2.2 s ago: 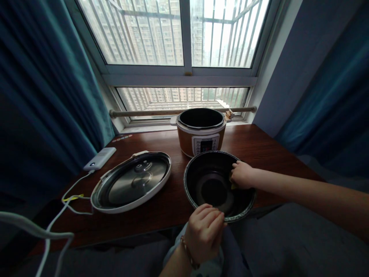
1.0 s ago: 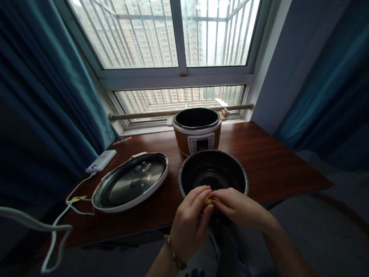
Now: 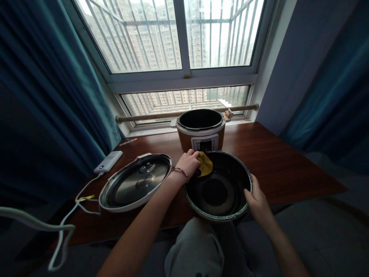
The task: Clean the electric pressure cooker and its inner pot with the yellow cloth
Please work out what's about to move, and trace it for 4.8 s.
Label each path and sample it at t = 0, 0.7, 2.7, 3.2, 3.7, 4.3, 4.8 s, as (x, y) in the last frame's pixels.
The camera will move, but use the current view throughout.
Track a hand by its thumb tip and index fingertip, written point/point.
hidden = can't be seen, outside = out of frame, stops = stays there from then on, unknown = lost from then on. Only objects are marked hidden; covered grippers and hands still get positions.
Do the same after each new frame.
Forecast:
yellow cloth with black trim: (203, 164) (193, 174) hidden (251, 201) (251, 192) (249, 180) (245, 177)
left hand: (201, 167)/(200, 168) (190, 181)/(190, 185) (248, 230)/(234, 217) (232, 220)/(228, 223) (214, 218)/(220, 218) (209, 212)/(215, 217) (208, 209)/(213, 215)

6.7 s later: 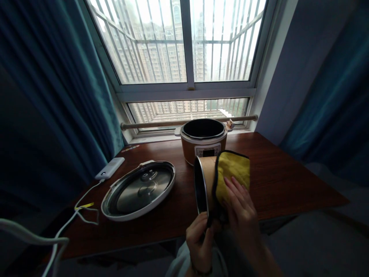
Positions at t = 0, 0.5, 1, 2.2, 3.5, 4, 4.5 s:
yellow cloth with black trim: (232, 177) (238, 181) (242, 180) (249, 193) (245, 194) stops
left hand: (213, 226)/(219, 228) (215, 233)/(219, 228) (211, 239)/(216, 227) (214, 233)/(209, 212) (205, 235)/(208, 218) (205, 230)/(211, 217) (211, 222)/(214, 211)
right hand: (229, 202)/(223, 186) (233, 200)/(231, 182) (238, 199)/(236, 181) (249, 201)/(244, 191) (246, 205)/(249, 187) (246, 207)/(249, 191) (245, 207)/(249, 191)

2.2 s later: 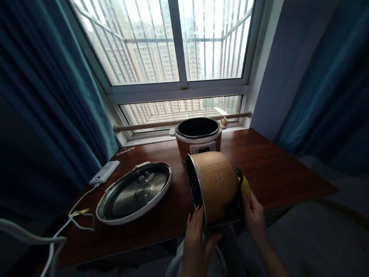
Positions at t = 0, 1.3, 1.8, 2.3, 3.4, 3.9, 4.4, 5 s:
yellow cloth with black trim: (243, 189) (239, 189) (239, 190) (238, 190) (233, 183) (231, 186) (233, 191) (232, 191)
left hand: (211, 229)/(206, 209) (202, 232)/(205, 215) (203, 227)/(208, 213) (207, 218)/(210, 208) (204, 229)/(205, 211) (199, 230)/(198, 212) (197, 229)/(199, 213) (199, 225)/(205, 216)
right hand: (243, 196)/(239, 186) (240, 200)/(243, 182) (240, 202)/(243, 186) (240, 202)/(243, 186) (236, 193)/(236, 177) (233, 201)/(233, 184) (233, 207)/(236, 193) (230, 211)/(231, 196)

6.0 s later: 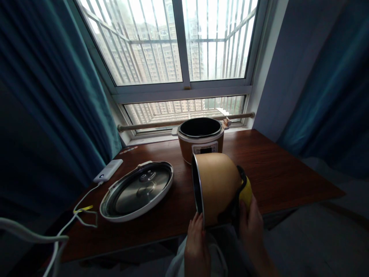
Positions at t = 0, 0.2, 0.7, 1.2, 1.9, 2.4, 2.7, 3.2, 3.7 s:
yellow cloth with black trim: (244, 194) (245, 194) (240, 194) (218, 174) (247, 192) (243, 194) (220, 178) (243, 187) (244, 190)
right hand: (242, 203)/(245, 190) (241, 205)/(245, 192) (238, 209)/(246, 191) (214, 197)/(203, 183) (245, 201)/(246, 187) (241, 207)/(248, 189) (212, 200)/(203, 184) (246, 193)/(245, 181) (246, 197)/(240, 191)

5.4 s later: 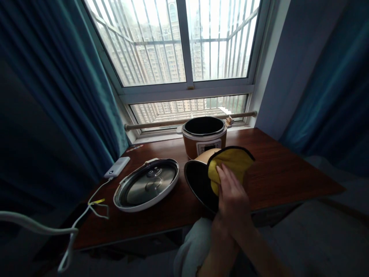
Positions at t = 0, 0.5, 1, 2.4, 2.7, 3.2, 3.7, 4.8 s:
gold inner pot with black interior: (214, 182) (224, 181) (229, 176) (231, 171) (227, 175) (214, 177) stops
yellow cloth with black trim: (229, 168) (234, 153) (227, 145) (232, 163) (225, 167) (213, 178) (214, 176) (206, 177)
right hand: (223, 186)/(217, 169) (248, 160)/(242, 155) (240, 147)/(234, 143) (259, 184)/(251, 180) (247, 188)/(240, 185) (233, 180)/(227, 177) (233, 180)/(226, 177) (233, 185)/(227, 184)

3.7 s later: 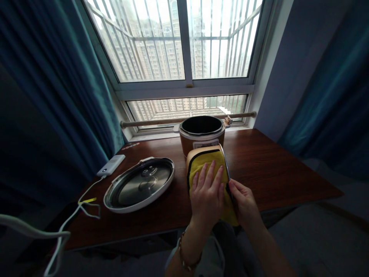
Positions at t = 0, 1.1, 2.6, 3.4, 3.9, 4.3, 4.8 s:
yellow cloth with black trim: (209, 178) (200, 179) (196, 194) (200, 190) (201, 199) (212, 186) (207, 188)
left hand: (221, 185)/(222, 167) (199, 170)/(197, 157) (198, 198)/(189, 184) (207, 202)/(206, 185) (194, 194)/(189, 181) (222, 202)/(227, 187) (219, 204)/(222, 189)
right hand: (229, 182)/(222, 179) (228, 188)/(222, 186) (230, 171)/(223, 169) (226, 167)/(218, 169) (225, 164)/(217, 165) (228, 164)/(218, 165) (228, 202)/(221, 198)

